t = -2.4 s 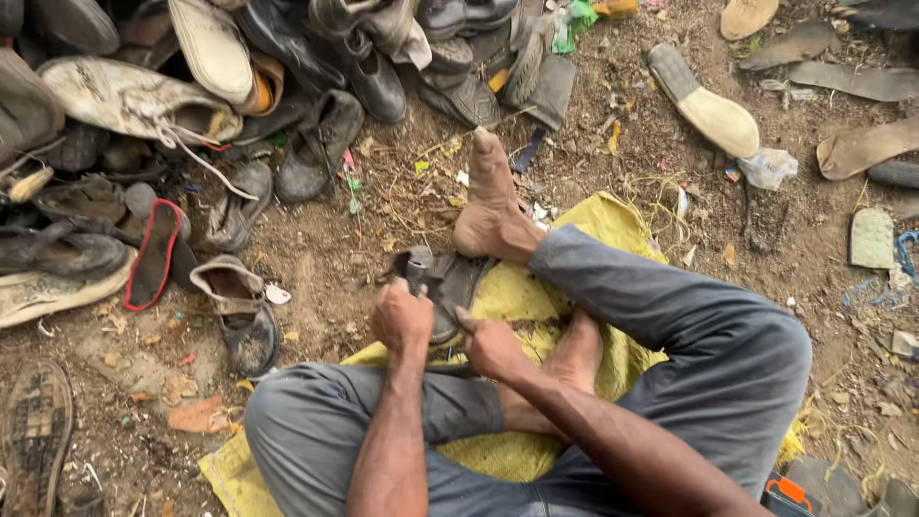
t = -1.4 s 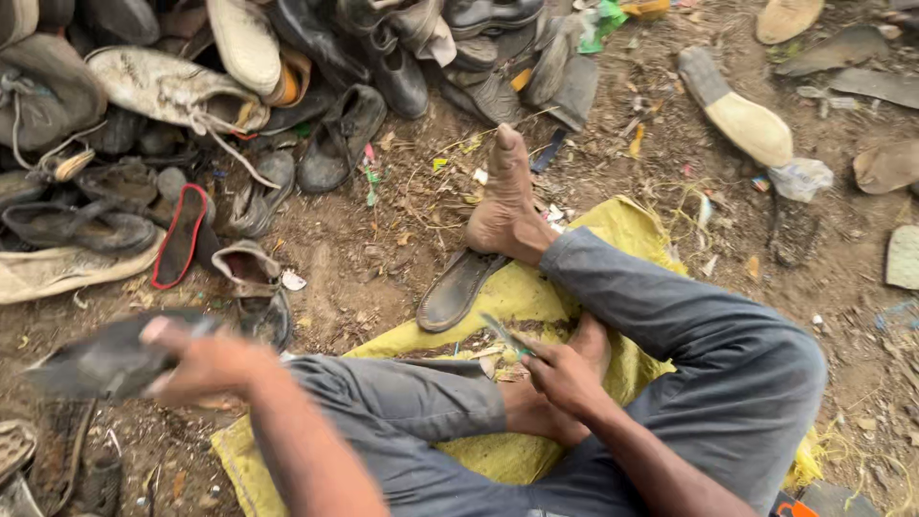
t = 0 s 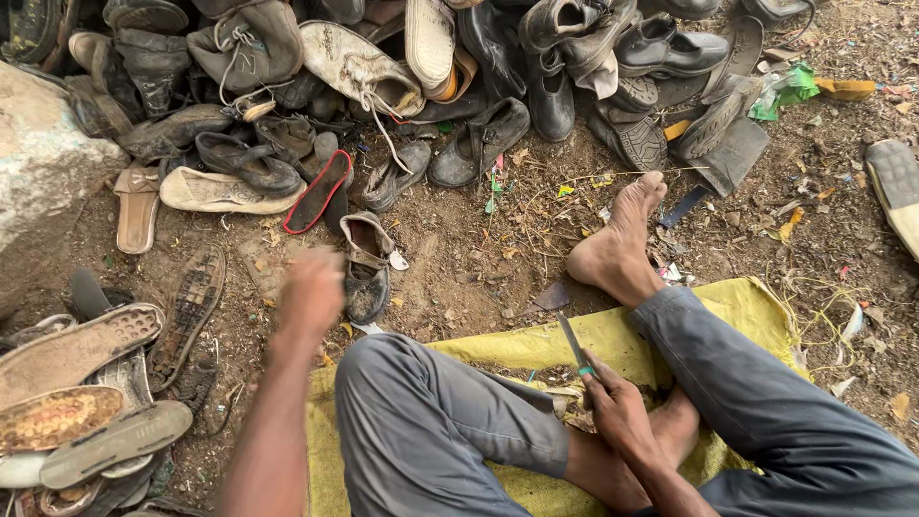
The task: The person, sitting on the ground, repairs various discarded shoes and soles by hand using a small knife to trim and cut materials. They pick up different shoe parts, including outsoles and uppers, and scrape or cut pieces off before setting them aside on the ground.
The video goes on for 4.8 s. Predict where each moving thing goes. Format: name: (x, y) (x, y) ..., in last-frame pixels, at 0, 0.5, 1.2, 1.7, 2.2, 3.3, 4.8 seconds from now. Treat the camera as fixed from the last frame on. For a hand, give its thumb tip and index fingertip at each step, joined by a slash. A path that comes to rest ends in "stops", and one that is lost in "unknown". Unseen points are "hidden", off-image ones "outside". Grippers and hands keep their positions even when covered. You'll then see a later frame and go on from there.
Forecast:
small knife with teal handle: (577, 352) (574, 354) (531, 289) (523, 270) (525, 281) (574, 324) (556, 321)
worn black strap shoe with tan lining (upper): (366, 267) (420, 260) (517, 301) (514, 296) (520, 295) (542, 283) (545, 281)
left hand: (327, 273)/(338, 267) (407, 246)/(396, 239) (495, 322)/(495, 279) (498, 312)/(494, 294) (495, 298)/(505, 283) (525, 300)/(513, 301) (542, 300)/(529, 302)
right hand: (586, 377)/(585, 351) (582, 377)/(581, 351) (530, 311)/(535, 311) (519, 300)/(520, 300) (516, 310)/(522, 312) (573, 335)/(568, 338) (550, 329)/(555, 337)

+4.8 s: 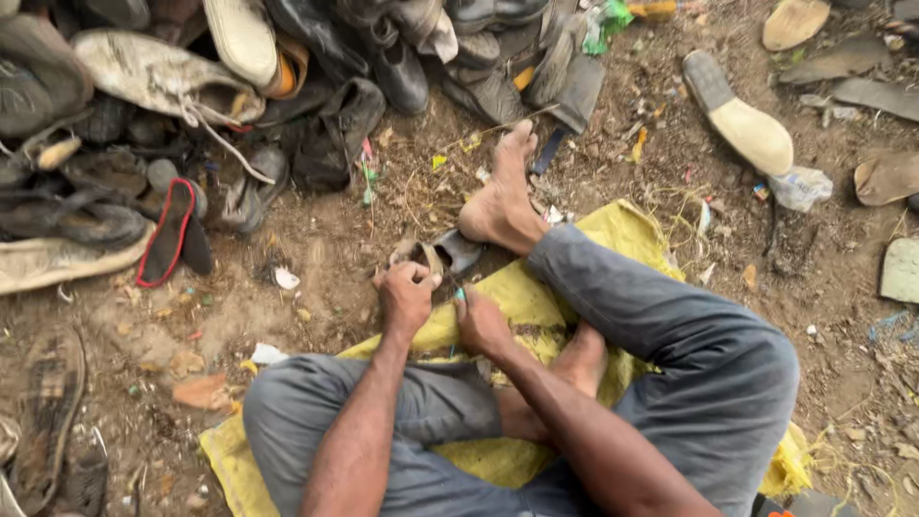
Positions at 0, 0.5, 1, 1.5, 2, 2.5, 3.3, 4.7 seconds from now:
small knife with teal handle: (459, 293) (449, 316) (445, 298) (439, 308) (447, 351) (467, 352) (486, 376) (491, 341)
worn black strap shoe with tan lining (upper): (437, 258) (433, 262) (435, 259) (436, 258) (435, 265) (462, 283) (477, 292) (488, 290)
left hand: (438, 279)/(427, 284) (432, 279)/(422, 281) (437, 278)/(431, 280) (436, 278)/(428, 281) (435, 275)/(429, 279) (458, 327)/(451, 327) (499, 324)/(488, 327) (493, 277)/(493, 278)
right hand: (456, 303)/(463, 309) (451, 336)/(453, 342) (445, 299)/(445, 319) (436, 312)/(442, 323) (450, 359)/(456, 360) (474, 360)/(472, 380) (484, 385)/(481, 403) (486, 350)/(486, 366)

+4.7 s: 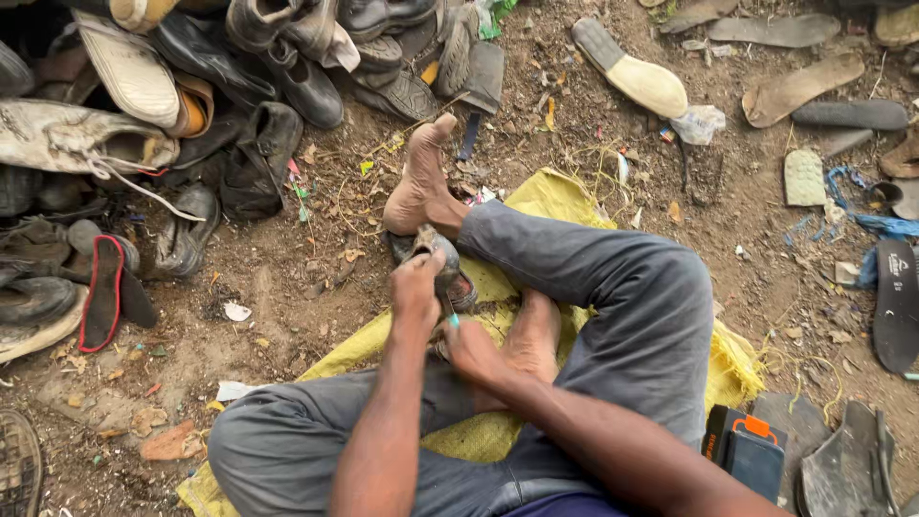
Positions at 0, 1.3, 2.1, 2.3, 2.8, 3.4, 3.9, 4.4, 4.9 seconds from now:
small knife with teal handle: (451, 316) (465, 307) (458, 306) (460, 306) (470, 299) (436, 281) (429, 285) (417, 284) (418, 278)
worn black strap shoe with tan lining (upper): (435, 267) (421, 286) (420, 279) (420, 279) (395, 285) (383, 275) (375, 271) stops
red insole: hidden hidden hidden (192, 22) (209, 263) stops
left hand: (436, 253)/(437, 254) (415, 277)/(404, 275) (303, 227)/(292, 225) (354, 239)/(343, 203) (430, 300)/(428, 301) (420, 257)/(415, 270) (403, 246)/(400, 261) (411, 295)/(394, 288) (395, 270)/(390, 277)
right hand: (448, 326)/(452, 341) (475, 302)/(471, 308) (466, 310)/(458, 302) (470, 311)/(463, 307) (479, 309)/(471, 299) (440, 290)/(438, 276) (434, 296)/(433, 284) (430, 296)/(425, 285) (424, 284)/(422, 272)

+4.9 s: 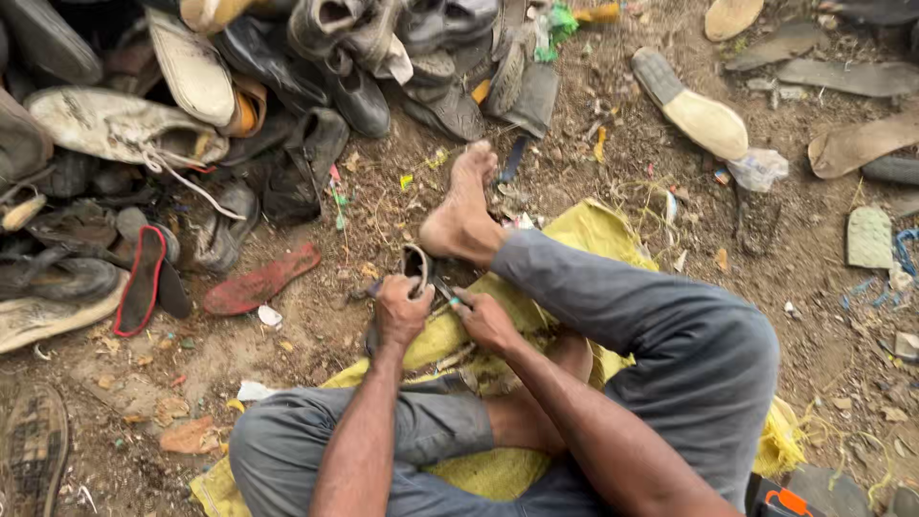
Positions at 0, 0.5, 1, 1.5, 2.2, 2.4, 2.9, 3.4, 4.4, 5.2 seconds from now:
small knife with teal handle: (449, 296) (447, 308) (440, 301) (430, 345) (456, 341) (476, 336) (487, 356) (473, 356) (462, 340) (456, 330)
worn black strap shoe with tan lining (upper): (402, 287) (404, 287) (403, 282) (405, 277) (427, 276) (437, 284) (447, 279) (439, 275) (378, 294) (391, 306)
left hand: (428, 286)/(422, 292) (425, 283)/(424, 285) (422, 281)/(418, 280) (414, 277)/(411, 275) (452, 303)/(439, 275) (460, 294)/(444, 276) (466, 282)/(451, 263) (442, 273)/(440, 262) (406, 313)/(370, 307) (409, 333)/(376, 331)
right hand: (454, 302)/(453, 290) (452, 322)/(451, 311) (437, 311)/(435, 295) (431, 354)/(429, 340) (461, 350)/(462, 346) (473, 343)/(475, 338) (494, 373)/(494, 373) (462, 360)/(468, 369) (480, 371)/(477, 350) (474, 346)/(442, 317)

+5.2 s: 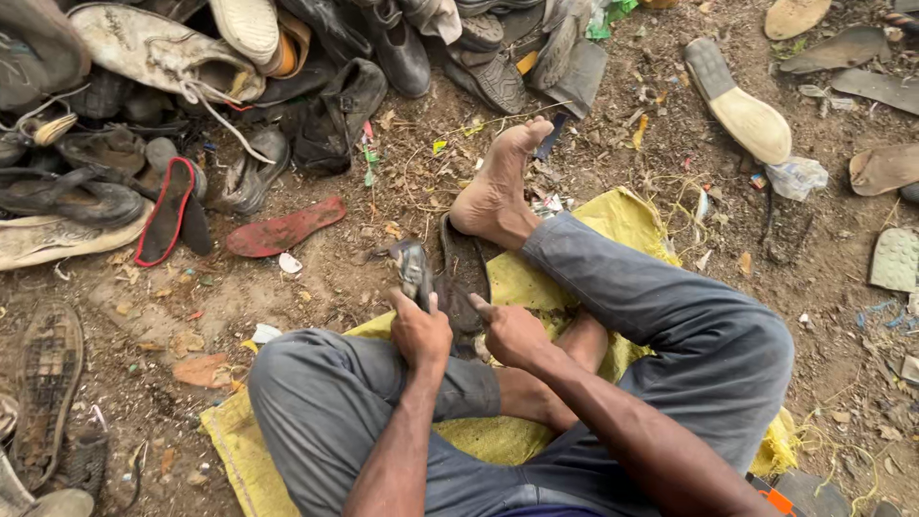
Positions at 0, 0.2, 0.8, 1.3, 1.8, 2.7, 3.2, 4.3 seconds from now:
small knife with teal handle: (480, 306) (448, 298) (465, 328) (532, 300) (549, 289) (506, 300) (503, 300) (486, 316)
worn black strap shoe with tan lining (upper): (414, 277) (413, 288) (417, 326) (302, 262) (485, 61) stops
dark brown shoe sole: (462, 276) (462, 276) (462, 276) (462, 276) (460, 251) hidden hidden hidden
red insole: (286, 228) (286, 228) (286, 228) (286, 228) (286, 228) (286, 228) (286, 228) (335, 182)
black insole with red edging: (165, 211) (165, 211) (165, 211) (165, 211) (165, 211) (165, 211) (285, 188) (250, 154)
dark gray insole: (194, 224) (194, 224) (194, 224) (194, 224) (194, 224) (194, 224) (316, 194) (233, 148)
left hand: (434, 302)/(402, 296) (427, 309)/(402, 306) (419, 336)/(394, 338) (311, 276)/(276, 280) (502, 253)/(450, 235) (200, 202)/(145, 204) (257, 200)/(253, 203) (319, 113)/(312, 132)
right hand: (495, 323)/(466, 291) (457, 309)/(447, 296) (504, 359)/(480, 345) (545, 328)/(540, 298) (556, 318)/(557, 290) (520, 327)/(516, 305) (515, 325)/(512, 303) (503, 335)/(501, 316)

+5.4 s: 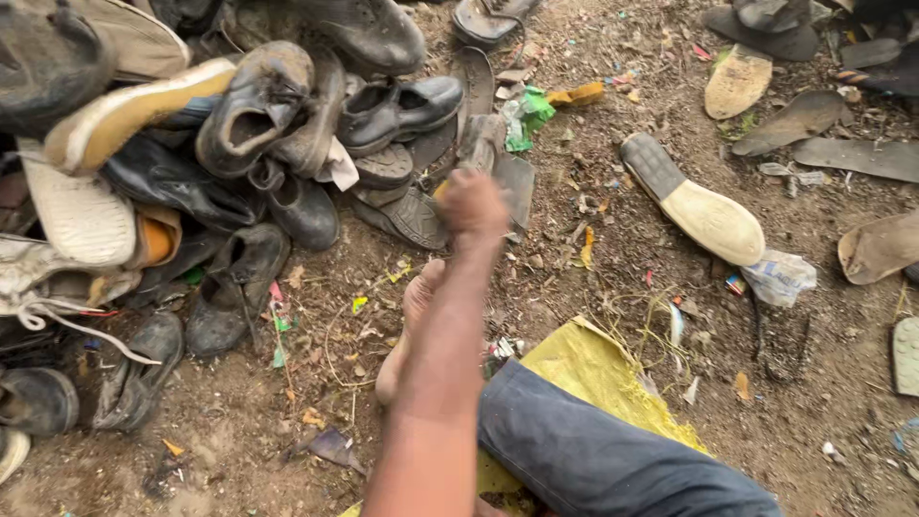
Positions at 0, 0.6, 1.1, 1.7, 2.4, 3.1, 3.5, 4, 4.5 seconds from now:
small knife with teal handle: hidden outside (500, 166) (556, 209) (434, 394) (416, 506) (362, 450) (388, 479) (386, 509)
dusty black buckle shoe: (478, 151) (263, 430) (275, 451) (297, 437) (322, 402) (381, 416) (378, 430) (373, 434) (379, 429)
flat dark gray shoe piece: (514, 194) (514, 194) (495, 208) (489, 268) hidden hidden hidden hidden hidden
left hand: (505, 178)/(484, 164) (321, 473)/(301, 435) (230, 459)/(229, 424) (261, 478)/(240, 466) (320, 454)/(299, 444) (352, 455)/(363, 450) (345, 462)/(352, 460) (365, 474)/(354, 463) (372, 471)/(360, 463)
right hand: (388, 344)/(405, 304) (362, 344)/(411, 282) (510, 192)/(513, 188) (524, 255)/(532, 240) (420, 398)/(431, 397) outside/(432, 507) (390, 489)/(392, 462) (395, 495)/(401, 494) outside

